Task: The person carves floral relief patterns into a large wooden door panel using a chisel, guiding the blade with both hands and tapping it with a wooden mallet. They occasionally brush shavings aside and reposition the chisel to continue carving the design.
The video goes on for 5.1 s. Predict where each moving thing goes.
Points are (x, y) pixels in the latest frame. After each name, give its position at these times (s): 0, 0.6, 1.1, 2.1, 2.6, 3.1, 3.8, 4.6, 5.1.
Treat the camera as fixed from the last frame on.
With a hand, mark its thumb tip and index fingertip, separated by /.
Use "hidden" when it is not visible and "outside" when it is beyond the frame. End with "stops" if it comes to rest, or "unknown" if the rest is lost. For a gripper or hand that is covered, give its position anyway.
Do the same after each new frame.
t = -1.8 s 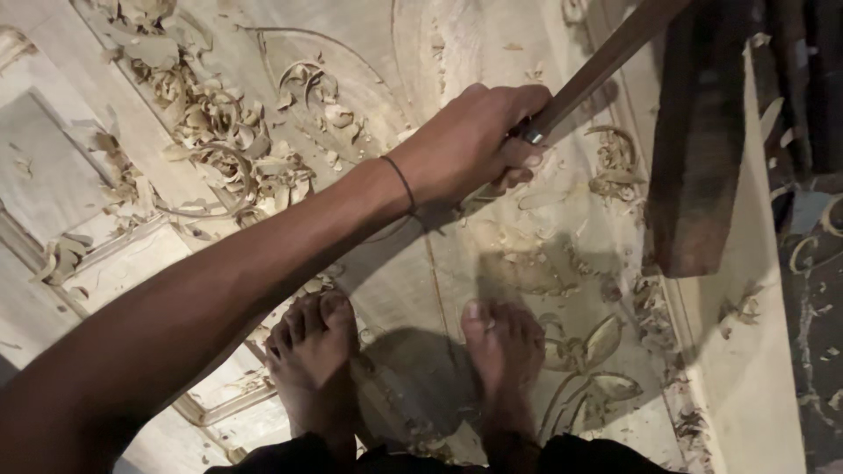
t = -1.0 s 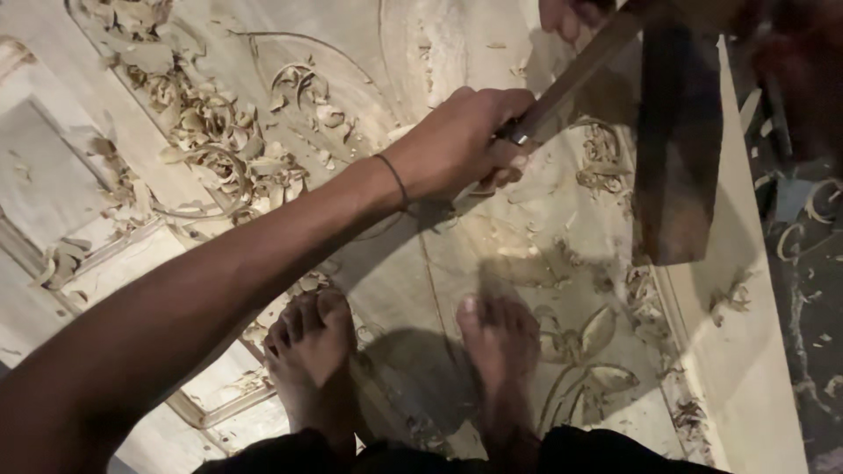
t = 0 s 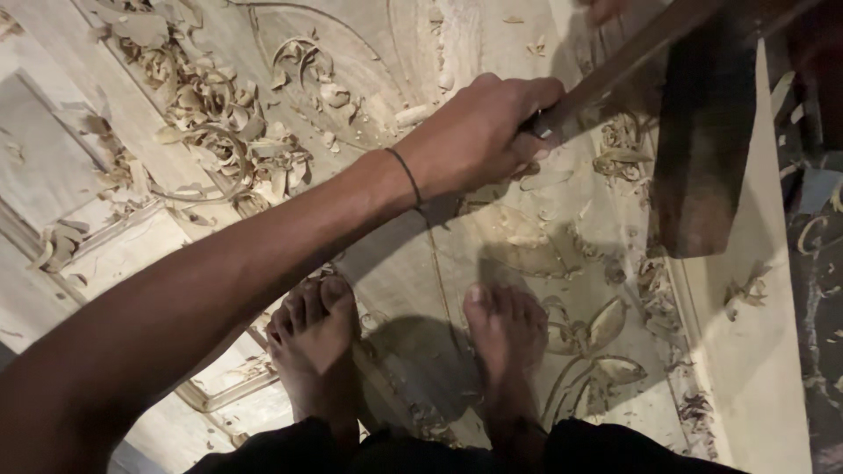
wooden-handled chisel: (569, 105) (559, 106) (549, 104) (531, 93) (561, 109) (548, 113) (531, 121) (500, 83) (525, 102)
left hand: (542, 137)/(546, 120) (536, 133)/(539, 121) (531, 138)/(534, 120) (516, 123)/(517, 108) (537, 136)/(543, 117) (528, 145)/(531, 131) (515, 167)/(515, 144) (499, 115)/(495, 102) (514, 143)/(516, 122)

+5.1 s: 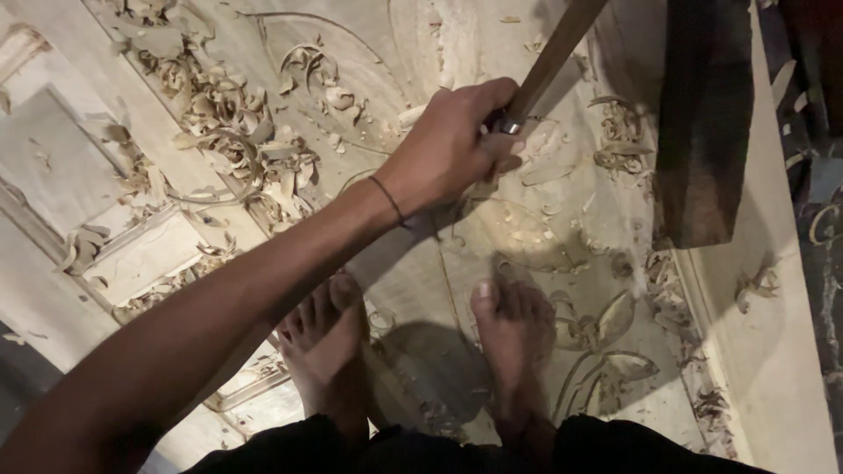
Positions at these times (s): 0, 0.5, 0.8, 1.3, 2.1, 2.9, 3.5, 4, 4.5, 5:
wooden-handled chisel: (526, 100) (527, 107) (524, 121) (513, 132) (495, 144) (488, 148) (484, 144) (498, 152) (494, 168) (481, 167)
left hand: (516, 140)/(518, 120) (511, 147)/(513, 121) (510, 151)/(513, 130) (506, 169)/(506, 139) (498, 176)/(488, 170) (494, 181)/(481, 180) (490, 177)/(487, 171) (497, 183)/(486, 173) (495, 197)/(484, 193) (482, 199)/(484, 192)
right hand: (486, 291)/(498, 289) (486, 296)/(497, 296) (485, 296)/(499, 291) (488, 294)/(500, 295) (489, 291)/(497, 290) (489, 286)/(501, 278) outside/(468, 18) unknown

